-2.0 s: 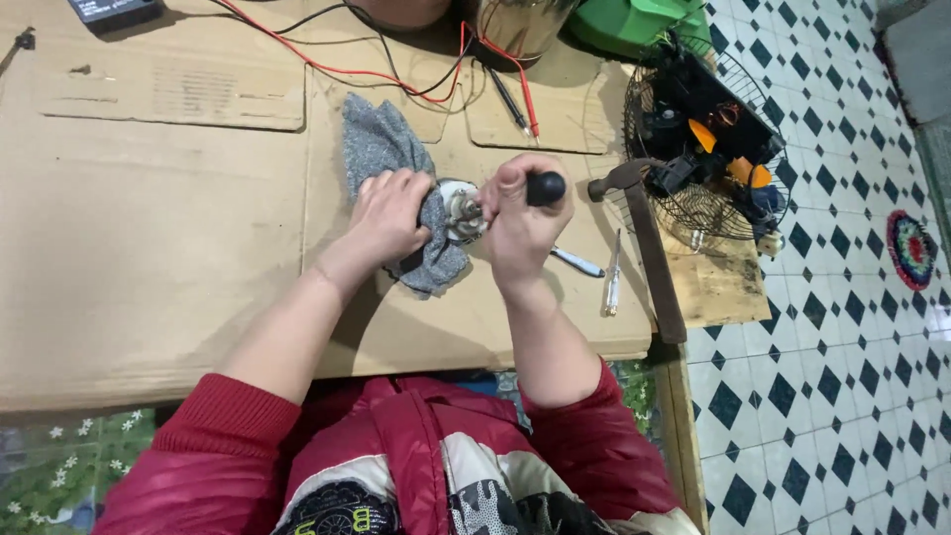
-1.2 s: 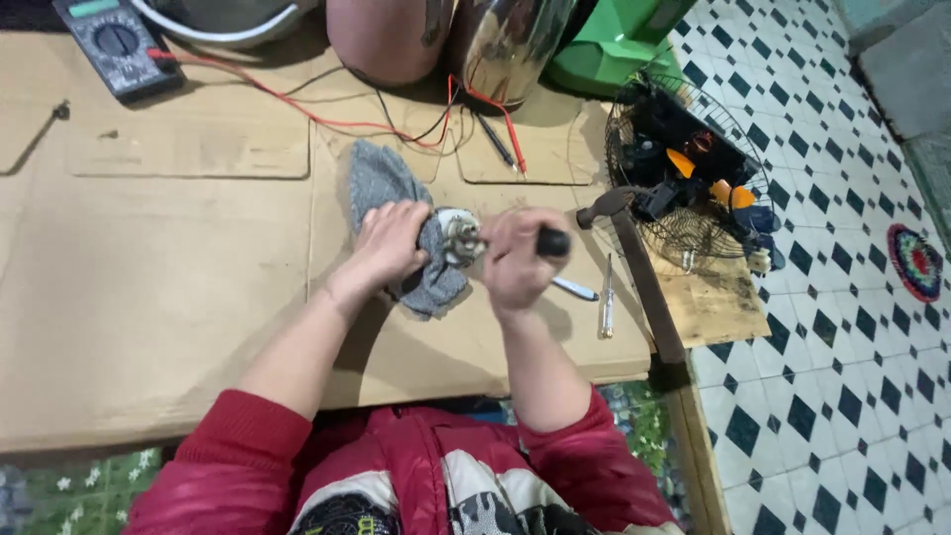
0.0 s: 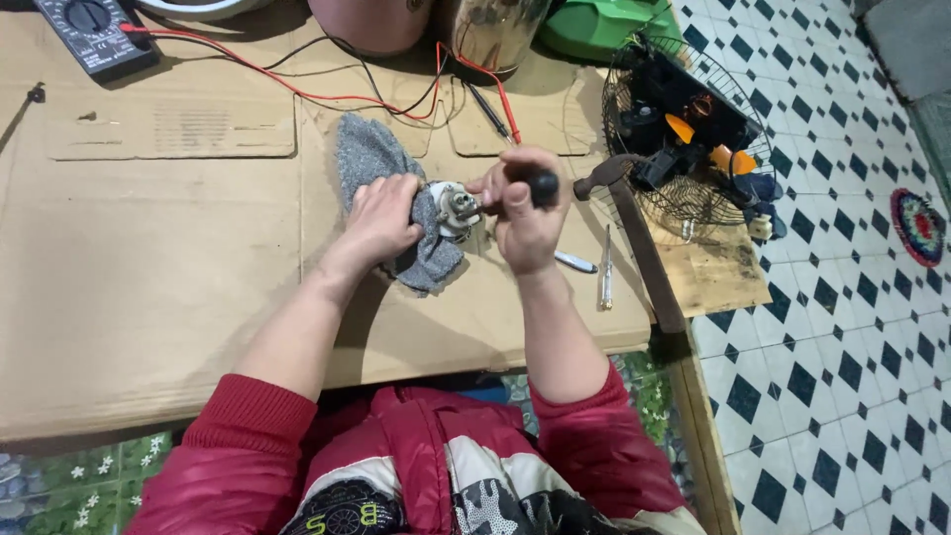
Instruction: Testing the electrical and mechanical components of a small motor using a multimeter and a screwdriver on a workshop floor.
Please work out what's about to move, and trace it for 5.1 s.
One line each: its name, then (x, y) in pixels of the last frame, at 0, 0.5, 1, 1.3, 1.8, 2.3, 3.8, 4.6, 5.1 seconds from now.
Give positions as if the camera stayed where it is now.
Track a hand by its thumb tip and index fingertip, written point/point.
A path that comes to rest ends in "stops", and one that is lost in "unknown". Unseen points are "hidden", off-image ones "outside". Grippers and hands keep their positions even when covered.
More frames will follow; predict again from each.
black-handled screwdriver: (508, 201) (460, 196) (419, 195) (462, 169) (464, 189) (432, 205) (486, 173) (482, 185) (505, 164)
right hand: (518, 183)/(506, 157) (423, 199)/(433, 198) (379, 226)/(400, 220) (423, 170)/(436, 183) (419, 189)/(435, 193) (395, 240)/(413, 230) (478, 135)/(496, 141) (463, 151)/(461, 164) (500, 147)/(506, 164)

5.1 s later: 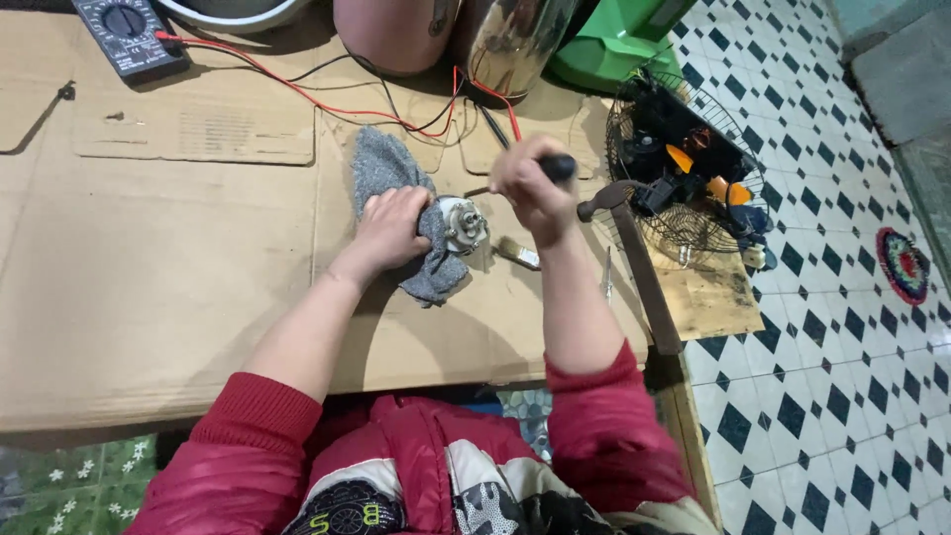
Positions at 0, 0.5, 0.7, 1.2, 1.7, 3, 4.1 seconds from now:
black-handled screwdriver: (522, 178) (521, 215) (511, 215) (534, 223) (518, 213) (537, 236) (540, 228)
right hand: (518, 162)/(523, 178) (538, 197)/(536, 192) (507, 196)/(523, 184) (562, 187)/(572, 199) (546, 176)/(556, 180) (564, 206)/(555, 213) (550, 196)/(545, 220)

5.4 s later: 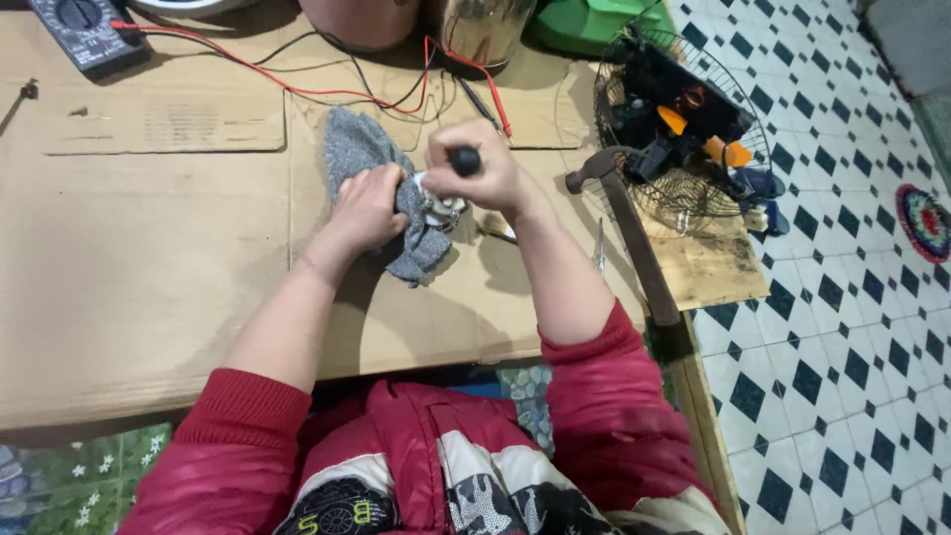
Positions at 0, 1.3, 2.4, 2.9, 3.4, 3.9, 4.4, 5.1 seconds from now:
black-handled screwdriver: (456, 172) (466, 180) (476, 162) (505, 185) (478, 204) (441, 176) (407, 209) (513, 207)
right hand: (414, 182)/(450, 188) (422, 188)/(448, 204) (444, 139)/(458, 165) (505, 168)/(512, 188) (459, 226)/(464, 225) (400, 175)/(411, 158) (364, 246)/(377, 245) (526, 188)/(523, 186)

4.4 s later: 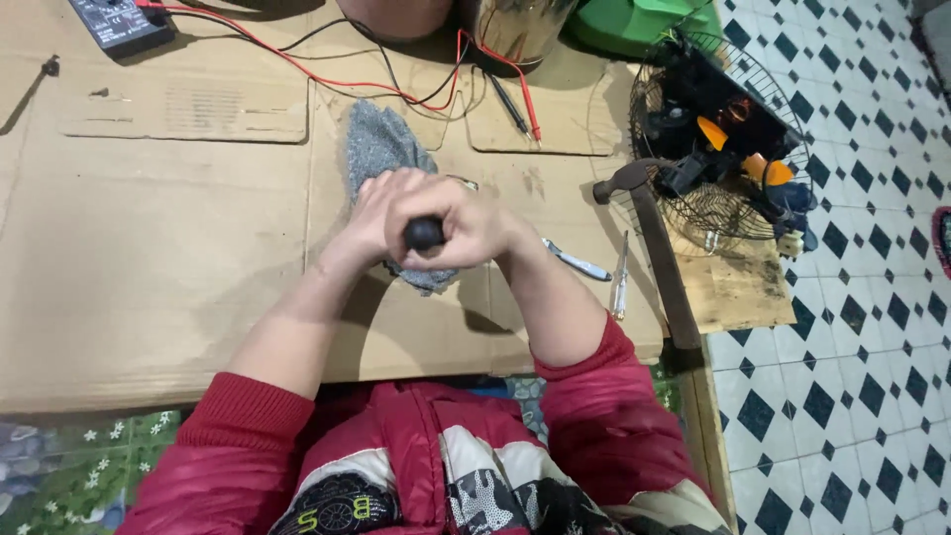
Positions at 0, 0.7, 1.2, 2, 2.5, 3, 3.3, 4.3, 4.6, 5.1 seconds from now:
black-handled screwdriver: (429, 229) (541, 229) (542, 241) (533, 237) (542, 225) (533, 204) (516, 198) (518, 182) (514, 169) (505, 204)
right hand: (382, 266)/(396, 264) (557, 211)/(553, 207) (564, 234)/(555, 234) (523, 242)/(533, 256) (541, 233)/(544, 242) (536, 192)/(532, 203) (486, 220)/(498, 219) (554, 161)/(529, 163) (510, 151)/(516, 166) (500, 195)/(497, 188)

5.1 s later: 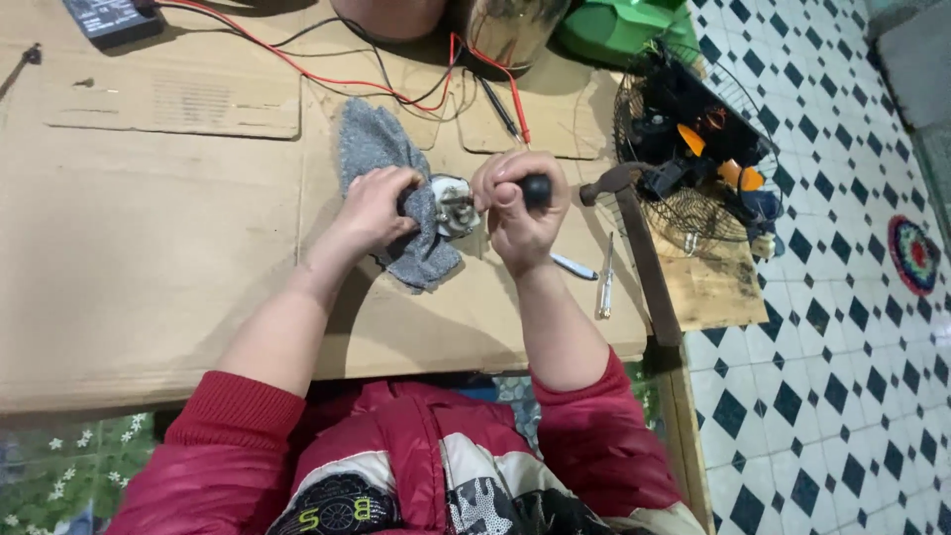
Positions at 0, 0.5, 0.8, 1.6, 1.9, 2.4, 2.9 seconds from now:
black-handled screwdriver: (507, 195) (443, 207) (464, 198) (457, 173) (449, 173) (464, 165) (466, 187)
right hand: (503, 185)/(499, 180) (421, 203)/(426, 206) (458, 189)/(460, 200) (434, 152)/(444, 167) (432, 185)/(415, 146) (450, 165)/(469, 148) (478, 197)/(466, 182)

